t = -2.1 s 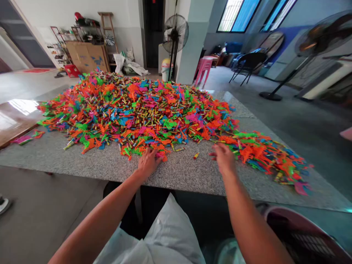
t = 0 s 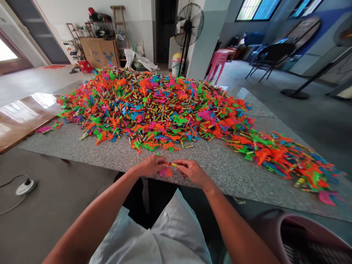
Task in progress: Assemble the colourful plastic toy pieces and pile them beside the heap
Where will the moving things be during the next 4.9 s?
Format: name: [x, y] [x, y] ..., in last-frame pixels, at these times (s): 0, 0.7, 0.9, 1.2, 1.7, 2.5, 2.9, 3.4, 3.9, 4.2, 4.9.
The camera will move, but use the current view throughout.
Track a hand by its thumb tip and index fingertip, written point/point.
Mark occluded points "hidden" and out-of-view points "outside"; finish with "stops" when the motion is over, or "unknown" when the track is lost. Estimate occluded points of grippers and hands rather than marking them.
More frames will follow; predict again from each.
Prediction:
pink and orange plastic toy: [166, 171] [168, 175] [174, 170] [235, 135] hidden hidden hidden hidden hidden hidden hidden
small yellow tube: [174, 165] [177, 171] [182, 168] [241, 140] hidden hidden hidden hidden hidden hidden hidden
orange and green plastic toy: hidden hidden hidden hidden [137, 146] [157, 153] [164, 157] [165, 164] [165, 166] [165, 167] [166, 175]
small gold tube: [189, 147] [189, 147] [189, 147] [189, 147] [189, 148] [166, 159] [172, 154] [169, 158] [171, 160] [171, 161] [174, 171]
left hand: [169, 166]/[166, 169] [172, 169]/[169, 172] [170, 164]/[169, 165] [143, 144]/[140, 140] [139, 148]/[135, 140] [158, 151]/[156, 149] [165, 156]/[163, 158] [166, 163]/[165, 166] [167, 166]/[165, 169] [167, 166]/[163, 170] [168, 173]/[167, 174]
right hand: [177, 166]/[171, 164] [178, 173]/[173, 171] [184, 169]/[181, 170] [240, 144]/[238, 144] [189, 149]/[188, 148] [165, 160]/[165, 158] [172, 154]/[171, 152] [171, 157]/[169, 156] [173, 157]/[171, 161] [173, 157]/[172, 165] [174, 169]/[175, 176]

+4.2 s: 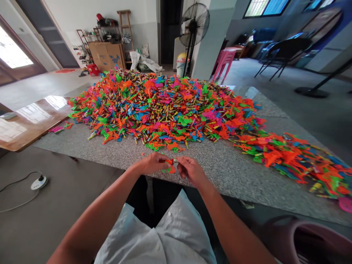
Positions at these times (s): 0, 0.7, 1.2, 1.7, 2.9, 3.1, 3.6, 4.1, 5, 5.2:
orange and green plastic toy: [170, 166] [171, 175] [181, 173] hidden hidden hidden hidden hidden hidden hidden
small gold tube: [175, 161] [179, 171] [190, 172] hidden hidden hidden hidden hidden hidden hidden
green and orange plastic toy: hidden hidden hidden [153, 143] [162, 151] [163, 151] [163, 151] [177, 152] hidden hidden
small yellow tube: hidden hidden hidden hidden [168, 156] [168, 156] [168, 155] [185, 157] hidden hidden
left hand: [171, 166]/[168, 170] [173, 173]/[171, 174] [174, 166]/[174, 165] [158, 150]/[157, 142] [162, 145]/[159, 148] [164, 146]/[160, 147] [164, 146]/[162, 148] [164, 150]/[160, 152] [174, 150]/[172, 142] [172, 151]/[170, 148]
right hand: [178, 158]/[177, 165] [179, 169]/[180, 177] [189, 170]/[193, 177] [203, 147]/[202, 147] [168, 157]/[168, 157] [169, 157]/[169, 157] [168, 157]/[168, 158] [185, 157]/[186, 159] [181, 147]/[181, 146] [182, 148]/[184, 150]

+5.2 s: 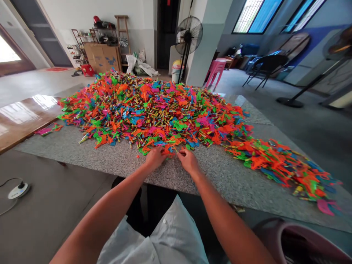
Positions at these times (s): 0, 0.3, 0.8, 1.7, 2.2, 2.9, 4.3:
orange plastic toy with green part: [166, 152] [163, 153] [160, 159] [163, 160] [162, 166] [248, 138] hidden
small blue-tipped tube: [178, 153] [178, 157] [168, 160] [170, 164] [170, 162] [248, 148] hidden
left hand: [167, 155]/[165, 153] [168, 157]/[165, 155] [165, 162]/[164, 164] [166, 165]/[165, 169] [168, 170]/[167, 175] [145, 150]/[143, 146] [132, 151]/[130, 151]
right hand: [176, 153]/[178, 154] [178, 156]/[179, 156] [168, 162]/[169, 161] [171, 160]/[171, 162] [169, 159]/[170, 163] [249, 150]/[245, 151] [155, 149]/[157, 148]

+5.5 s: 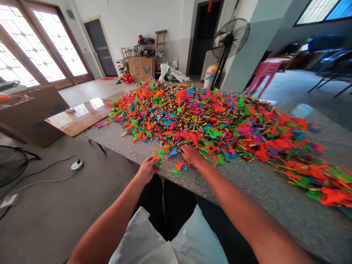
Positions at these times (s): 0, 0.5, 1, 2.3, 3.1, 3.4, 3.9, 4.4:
orange and green plastic toy: [157, 158] [169, 154] [174, 159] [215, 164] hidden hidden hidden hidden
small gold tube: hidden [183, 158] [181, 160] [223, 172] hidden hidden hidden hidden
green plastic toy with orange part: hidden hidden hidden hidden [217, 156] [208, 154] [198, 159] [195, 158]
small gold tube: hidden hidden hidden hidden hidden [224, 160] [206, 164] [205, 164]
left hand: [160, 158]/[156, 159] [174, 158]/[173, 157] [178, 158]/[177, 158] [197, 168]/[194, 166] [217, 162]/[213, 157] [210, 160]/[205, 159] [202, 165]/[199, 165] [201, 163]/[196, 168]
right hand: [182, 153]/[181, 150] [183, 158]/[183, 157] [184, 159]/[185, 159] [222, 173]/[222, 174] [223, 157]/[222, 158] [220, 159]/[221, 164] [209, 168]/[210, 166] [209, 165]/[206, 165]

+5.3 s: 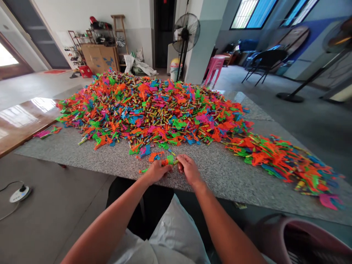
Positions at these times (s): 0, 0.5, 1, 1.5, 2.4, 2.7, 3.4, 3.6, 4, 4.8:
blue and pink plastic toy: [145, 151] [144, 150] [141, 147] [150, 151] [156, 154] [158, 156] [282, 153] hidden hidden hidden
small gold tube: hidden [172, 153] [174, 151] [161, 153] [165, 157] [167, 157] hidden hidden hidden hidden
orange and blue plastic toy: [156, 156] [156, 156] [156, 156] hidden hidden hidden [155, 150] [156, 152] [140, 153] [148, 163]
left hand: [173, 165]/[171, 171] [146, 154]/[141, 149] [144, 152]/[140, 153] [153, 153]/[150, 156] [157, 156]/[151, 162] [160, 158]/[154, 164] [157, 154]/[153, 146] [156, 155]/[153, 150] [141, 154]/[139, 157] [152, 164]/[152, 167]
right hand: [177, 156]/[177, 161] [224, 142]/[221, 142] [171, 152]/[172, 151] [162, 154]/[161, 153] [164, 157]/[163, 157] [166, 157]/[166, 157] [246, 147]/[245, 145] [189, 150]/[188, 148] [153, 148]/[153, 148] [153, 156]/[154, 156]

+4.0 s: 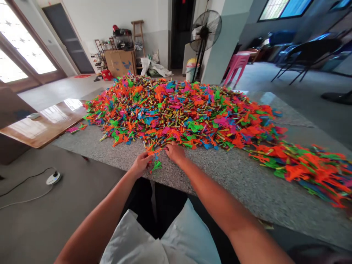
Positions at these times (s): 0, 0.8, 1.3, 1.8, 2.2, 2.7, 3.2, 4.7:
orange and blue plastic toy: [154, 154] [161, 165] [162, 172] [165, 169] [166, 169] [245, 156] hidden hidden
small gold tube: hidden [168, 159] [171, 161] [174, 160] [178, 160] [262, 158] hidden hidden
left hand: [156, 155]/[153, 157] [166, 165]/[166, 169] [168, 171]/[166, 173] [168, 169]/[166, 176] [169, 170]/[166, 175] [174, 159]/[173, 153] [164, 155]/[164, 152] [164, 157]/[163, 153]
right hand: [166, 149]/[166, 149] [167, 158]/[169, 158] [168, 161]/[171, 163] [169, 160]/[173, 163] [171, 164]/[175, 167] [254, 155]/[259, 160] [263, 147]/[261, 146] [293, 166]/[295, 164]

